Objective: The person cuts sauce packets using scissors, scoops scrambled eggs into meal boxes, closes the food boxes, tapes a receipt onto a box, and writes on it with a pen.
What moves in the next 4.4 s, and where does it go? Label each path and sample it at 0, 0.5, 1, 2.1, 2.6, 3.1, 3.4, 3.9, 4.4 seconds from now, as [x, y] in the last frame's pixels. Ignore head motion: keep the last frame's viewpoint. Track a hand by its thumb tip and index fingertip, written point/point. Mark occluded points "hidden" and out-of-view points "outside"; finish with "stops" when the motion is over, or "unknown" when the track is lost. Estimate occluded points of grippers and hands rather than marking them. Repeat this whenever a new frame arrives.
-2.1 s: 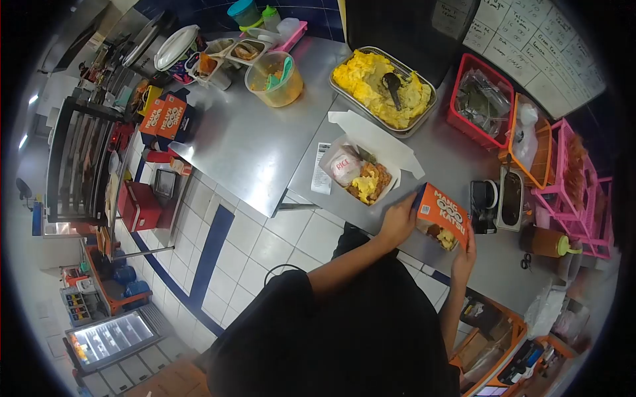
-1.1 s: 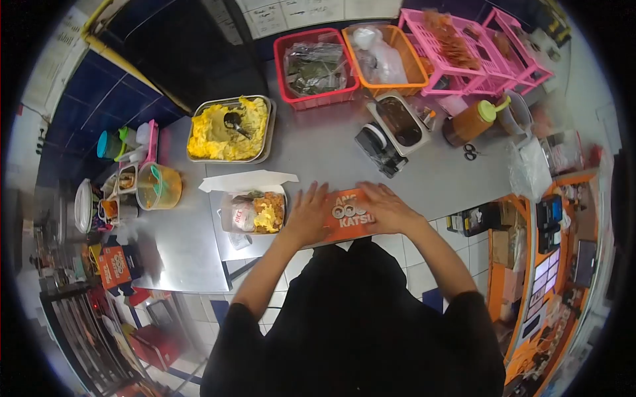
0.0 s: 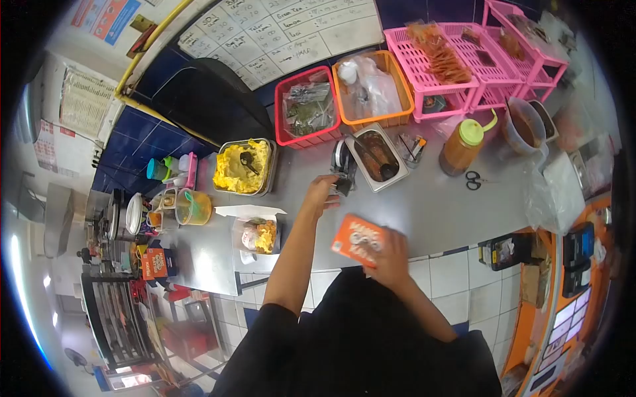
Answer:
orange Mang Katsu meal box: [362, 241] [398, 218] [386, 219] stops
left hand: [337, 176]/[335, 179] [334, 192]/[337, 197] [379, 232]/[377, 244] [233, 237]/[228, 223] [232, 242]/[233, 228] [230, 241]/[232, 228] [231, 241]/[232, 228] [233, 240]/[232, 228] [225, 231]/[237, 232]
right hand: [366, 265]/[364, 244] [395, 242]/[400, 220] [386, 240]/[388, 218] [260, 247]/[259, 225] [267, 239]/[263, 225] [267, 224]/[271, 216] [272, 231]/[273, 222] [264, 250]/[268, 233] [266, 241]/[273, 230]

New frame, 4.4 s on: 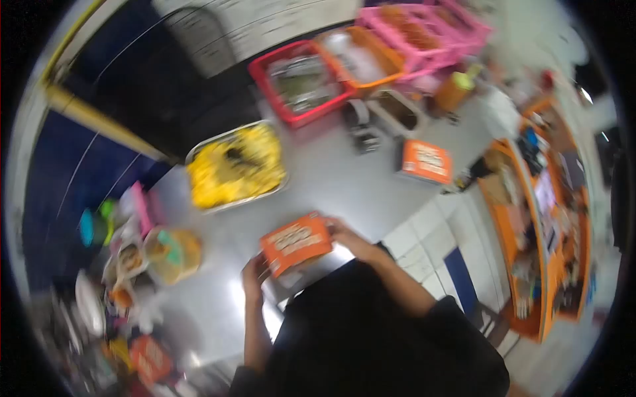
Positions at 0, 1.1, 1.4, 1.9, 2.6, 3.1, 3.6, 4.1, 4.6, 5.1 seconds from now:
orange Mang Katsu meal box: [296, 246] [340, 215] [351, 202] [346, 201] [348, 204] [373, 199] [368, 207] [368, 205] [374, 205] [373, 209]
white paper receipt: [270, 266] [270, 266] [270, 266] [270, 266] [270, 266] [313, 213] [365, 190] [360, 205] [363, 210] [362, 213]
left hand: [251, 259]/[263, 254] [331, 230]/[337, 202] [369, 129]/[368, 136] [370, 152]/[366, 156] [358, 224]/[349, 235] [326, 224]/[307, 223] [386, 197]/[365, 194] [389, 213]/[363, 213] [371, 130]/[368, 138] [358, 155]/[351, 157]
right hand: [330, 236]/[322, 223] [362, 233]/[345, 212] [378, 217]/[369, 197] [377, 215]/[373, 198] [375, 215]/[366, 195] [385, 222]/[383, 197] [391, 191]/[387, 188] [387, 200]/[385, 179] [384, 212]/[386, 182] [385, 212]/[385, 181]

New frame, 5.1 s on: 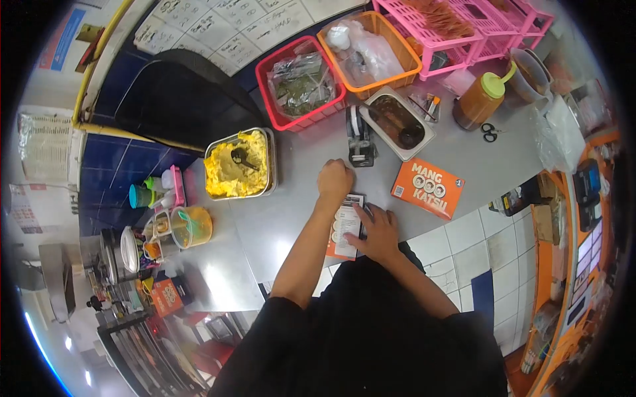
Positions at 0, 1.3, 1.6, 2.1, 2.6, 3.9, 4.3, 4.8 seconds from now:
orange Mang Katsu meal box: [345, 228] [349, 227] [344, 226] [339, 225] [340, 226] [333, 220] stops
thin dark pen: hidden hidden hidden hidden hidden [317, 267] [329, 265] [330, 260]
left hand: [346, 169]/[340, 169] [356, 164]/[360, 164] [336, 182]/[334, 181] [346, 253]/[331, 251] [350, 263]/[343, 254] [323, 258]/[323, 255] [332, 252]/[330, 252] [337, 247]/[336, 247]
right hand: [348, 237]/[357, 205] [348, 240]/[348, 222] [352, 244]/[349, 236] [351, 246]/[346, 236] [366, 240]/[365, 227] [347, 246]/[340, 222] [347, 248]/[340, 220] [346, 248]/[346, 206]

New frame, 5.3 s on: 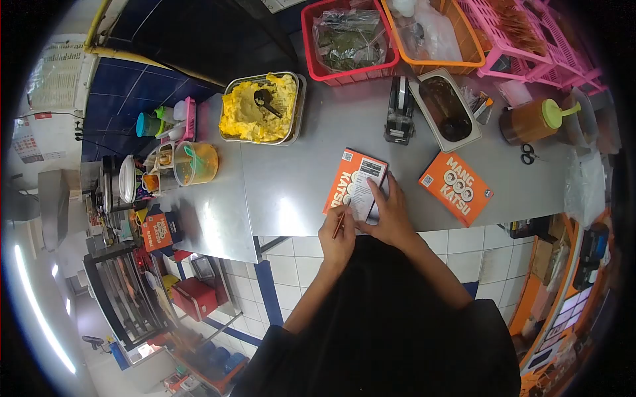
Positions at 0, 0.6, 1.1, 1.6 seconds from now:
orange Mang Katsu meal box: [456, 187] [456, 187] [456, 187] [437, 196]
thin dark pen: [340, 222] [344, 216] [347, 208] [332, 181]
left hand: [353, 214]/[351, 212] [355, 205]/[354, 204] [357, 202]/[356, 199] [374, 204]/[342, 181]
right hand: [358, 224]/[371, 178] [360, 224]/[374, 176] [362, 223]/[376, 175] [449, 204]/[465, 181]

